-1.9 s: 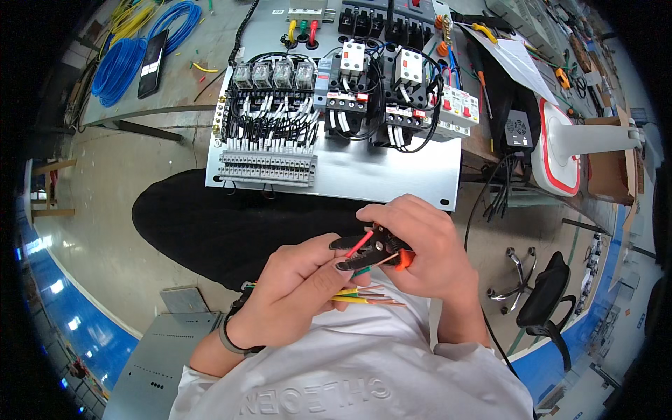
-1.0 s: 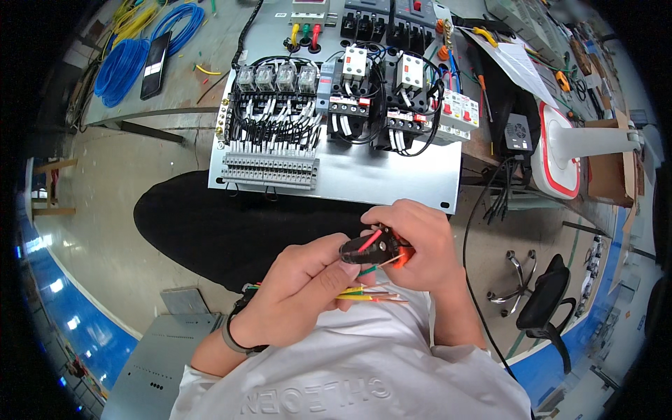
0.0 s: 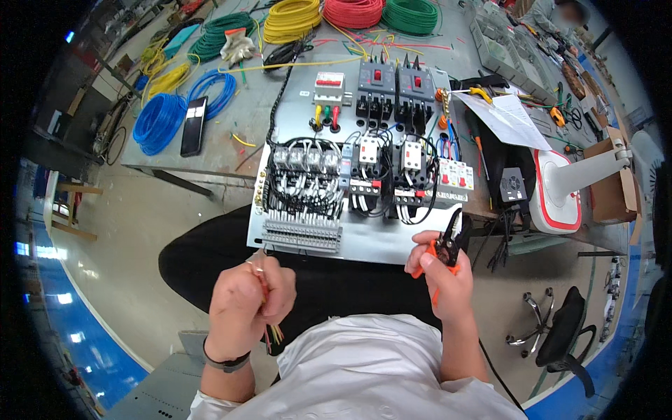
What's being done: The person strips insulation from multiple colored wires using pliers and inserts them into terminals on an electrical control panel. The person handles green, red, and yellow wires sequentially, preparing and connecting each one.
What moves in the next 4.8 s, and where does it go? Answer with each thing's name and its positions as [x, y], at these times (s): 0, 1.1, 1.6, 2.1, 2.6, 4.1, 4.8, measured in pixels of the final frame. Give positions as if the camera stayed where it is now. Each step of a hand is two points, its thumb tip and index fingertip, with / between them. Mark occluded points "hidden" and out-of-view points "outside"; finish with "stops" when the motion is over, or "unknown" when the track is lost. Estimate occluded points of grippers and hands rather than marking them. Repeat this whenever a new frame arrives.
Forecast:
orange-handled wire stripping pliers: [443, 252] [485, 214] [480, 219] [480, 222] [483, 222] [423, 286] [422, 290]
bunch of yellow and red wires: [266, 304] [369, 102] [384, 89] [390, 94] [383, 88] stops
green wire: hidden [366, 101] [382, 89] [392, 92] [389, 72] [329, 298] [327, 305]
left hand: [241, 279]/[273, 308] [421, 136]/[400, 121] [430, 116]/[431, 107] [410, 108]/[410, 97] [419, 85]/[419, 78] [390, 290]/[393, 278] [400, 299]/[399, 289]
right hand: [424, 256]/[415, 239] [464, 216]/[463, 198] [457, 220]/[459, 198] [462, 223]/[462, 203] [463, 220]/[464, 202] [404, 290]/[403, 260] [403, 292]/[401, 268]

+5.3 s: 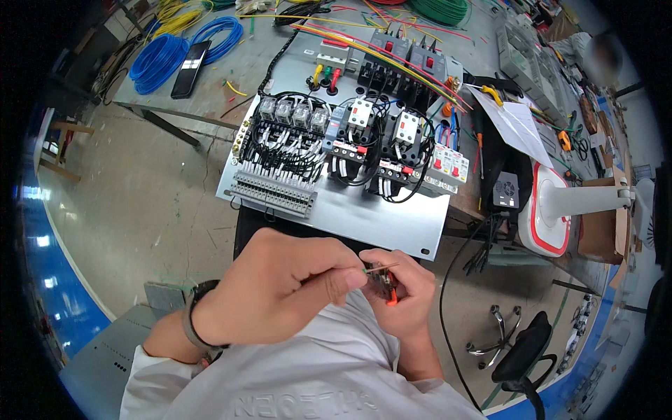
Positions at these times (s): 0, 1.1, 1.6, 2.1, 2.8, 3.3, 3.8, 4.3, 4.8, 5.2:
orange-handled wire stripping pliers: [385, 283] [387, 279] [379, 281] [357, 304] [356, 337] [373, 308] [362, 319] [359, 319] [374, 296] [383, 281]
green wire: [273, 286] [274, 281] [268, 281] [250, 266] [260, 274] [253, 274] [259, 279] [258, 280] [272, 294] [285, 297]
left hand: [357, 287]/[355, 274] [352, 281]/[355, 270] [345, 282]/[354, 261] [316, 309]/[330, 289] [312, 346]/[322, 328] [323, 345]/[335, 318] [327, 350]/[337, 327] [325, 349]/[334, 328] [358, 335]/[360, 309] [365, 315]/[365, 288]
right hand: [358, 283]/[364, 252] [364, 275]/[367, 246] [359, 277]/[360, 251] [334, 304]/[332, 285] [335, 351]/[322, 332] [347, 324]/[351, 306] [337, 335]/[343, 318] [336, 336]/[342, 322] [353, 289]/[356, 286] [354, 281]/[363, 266]

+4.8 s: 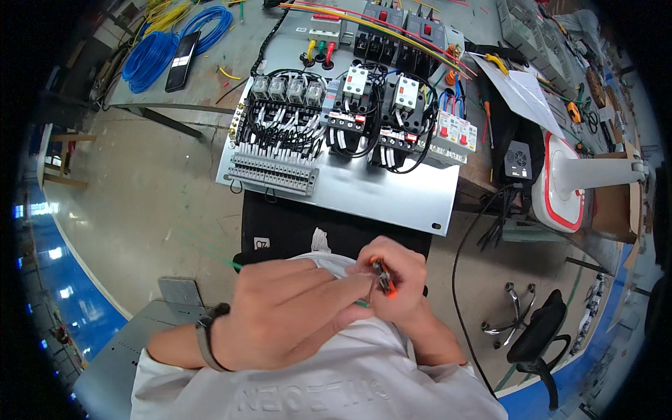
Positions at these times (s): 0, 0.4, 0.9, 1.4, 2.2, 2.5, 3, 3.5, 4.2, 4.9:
orange-handled wire stripping pliers: [383, 276] [393, 260] [400, 263] [397, 263] [402, 261] [421, 237] [409, 261] [419, 240] [403, 264] [401, 266]
green wire: [271, 277] [284, 280] [282, 278] [281, 272] [282, 270] [310, 282] [293, 270] [301, 271] [285, 263] [285, 260]
left hand: [364, 319]/[365, 290] [371, 297]/[370, 266] [374, 305]/[374, 273] [368, 298]/[370, 269] [370, 297]/[374, 276] [397, 277]/[398, 262] [379, 291]/[382, 271] [387, 272]/[388, 255] [366, 290]/[369, 269] [374, 291]/[369, 274]
right hand: [361, 269]/[363, 265] [362, 260]/[370, 244] [384, 260]/[380, 252] [372, 270]/[375, 255] [372, 252]/[388, 253] [393, 208]/[411, 225] [382, 257]/[396, 257] [386, 213]/[404, 227] [372, 274]/[392, 262] [365, 272]/[386, 259]

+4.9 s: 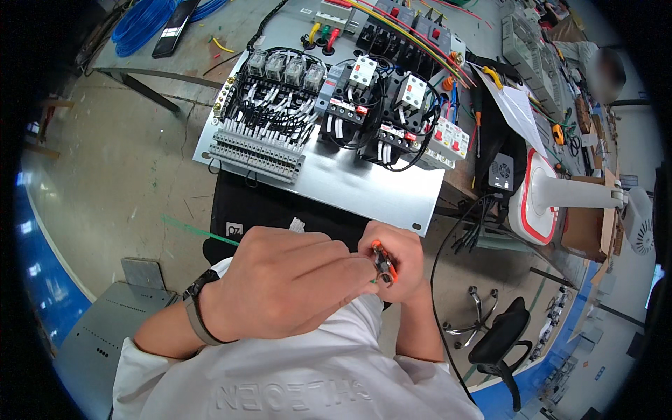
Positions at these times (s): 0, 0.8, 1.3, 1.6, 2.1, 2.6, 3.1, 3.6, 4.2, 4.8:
orange-handled wire stripping pliers: [384, 264] [376, 267] [375, 265] [370, 253] [377, 266] [379, 265] [389, 258] [378, 275] [326, 252] [367, 259]
green wire: [269, 253] [260, 258] [259, 262] [253, 268] [252, 262] [256, 270] [267, 277] [273, 262] [266, 259] [257, 256]
left hand: [362, 289]/[360, 272] [349, 294]/[347, 279] [352, 293]/[354, 276] [339, 277]/[343, 260] [339, 283]/[351, 260] [342, 285]/[355, 261] [350, 287]/[364, 264] [337, 288]/[359, 272] [329, 270]/[344, 256] [346, 274]/[365, 254]
right hand: [347, 268]/[368, 255] [347, 268]/[361, 259] [344, 254]/[362, 252] [346, 255]/[360, 245] [356, 268]/[364, 255] [347, 249]/[368, 250] [360, 231]/[375, 237] [353, 283]/[360, 265] [319, 262]/[336, 254] [348, 261]/[353, 251]

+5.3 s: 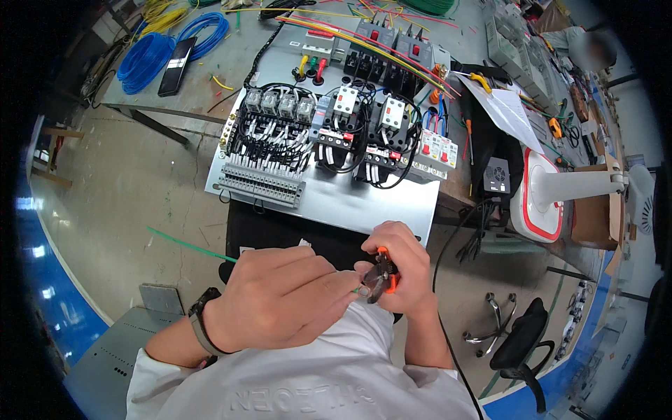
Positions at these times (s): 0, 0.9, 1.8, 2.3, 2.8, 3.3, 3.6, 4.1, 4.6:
orange-handled wire stripping pliers: [382, 273] [377, 268] [474, 206] [473, 208] [470, 206] [435, 233] [427, 234] [447, 225] [471, 223]
green wire: [256, 267] [255, 268] [278, 199] [237, 73] [226, 69] stops
red wire: [381, 44] [381, 44] [381, 44] [381, 44] [381, 44] [386, 55] [380, 54] outside [210, 217]
left hand: [339, 291]/[349, 281] [342, 290]/[355, 278] [246, 208]/[246, 198] [212, 94]/[209, 94] [286, 45]/[288, 38] [404, 65]/[413, 59] [417, 71]/[417, 68] outside [266, 184]/[285, 169]
right hand: [356, 264]/[370, 251] [353, 257]/[364, 246] [453, 194]/[446, 187] [440, 205]/[440, 188] [442, 196]/[445, 183] [406, 224]/[410, 205] [401, 226]/[401, 204] [451, 219]/[427, 199] [473, 227]/[460, 199]

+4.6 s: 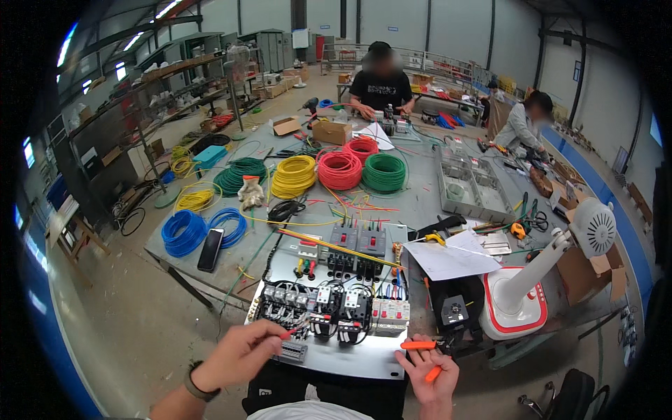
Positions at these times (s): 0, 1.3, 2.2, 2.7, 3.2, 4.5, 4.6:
orange-handled wire stripping pliers: [435, 352] [355, 383] [357, 382] [351, 385] [355, 386] [358, 393] [358, 393]
red wire: [247, 355] [276, 383] [287, 388] [285, 386] [288, 387] [283, 394] [283, 394]
left hand: [279, 341]/[288, 335] [317, 382]/[320, 375] [319, 379]/[317, 382] [309, 376]/[309, 381] [320, 383]/[321, 381] [325, 394]/[319, 390] [325, 394]/[319, 390]
right hand: [435, 354]/[424, 338] [343, 384]/[343, 367] [343, 385]/[345, 374] [338, 386]/[341, 374] [344, 391]/[340, 373] [346, 396]/[341, 378] [346, 396]/[340, 378]

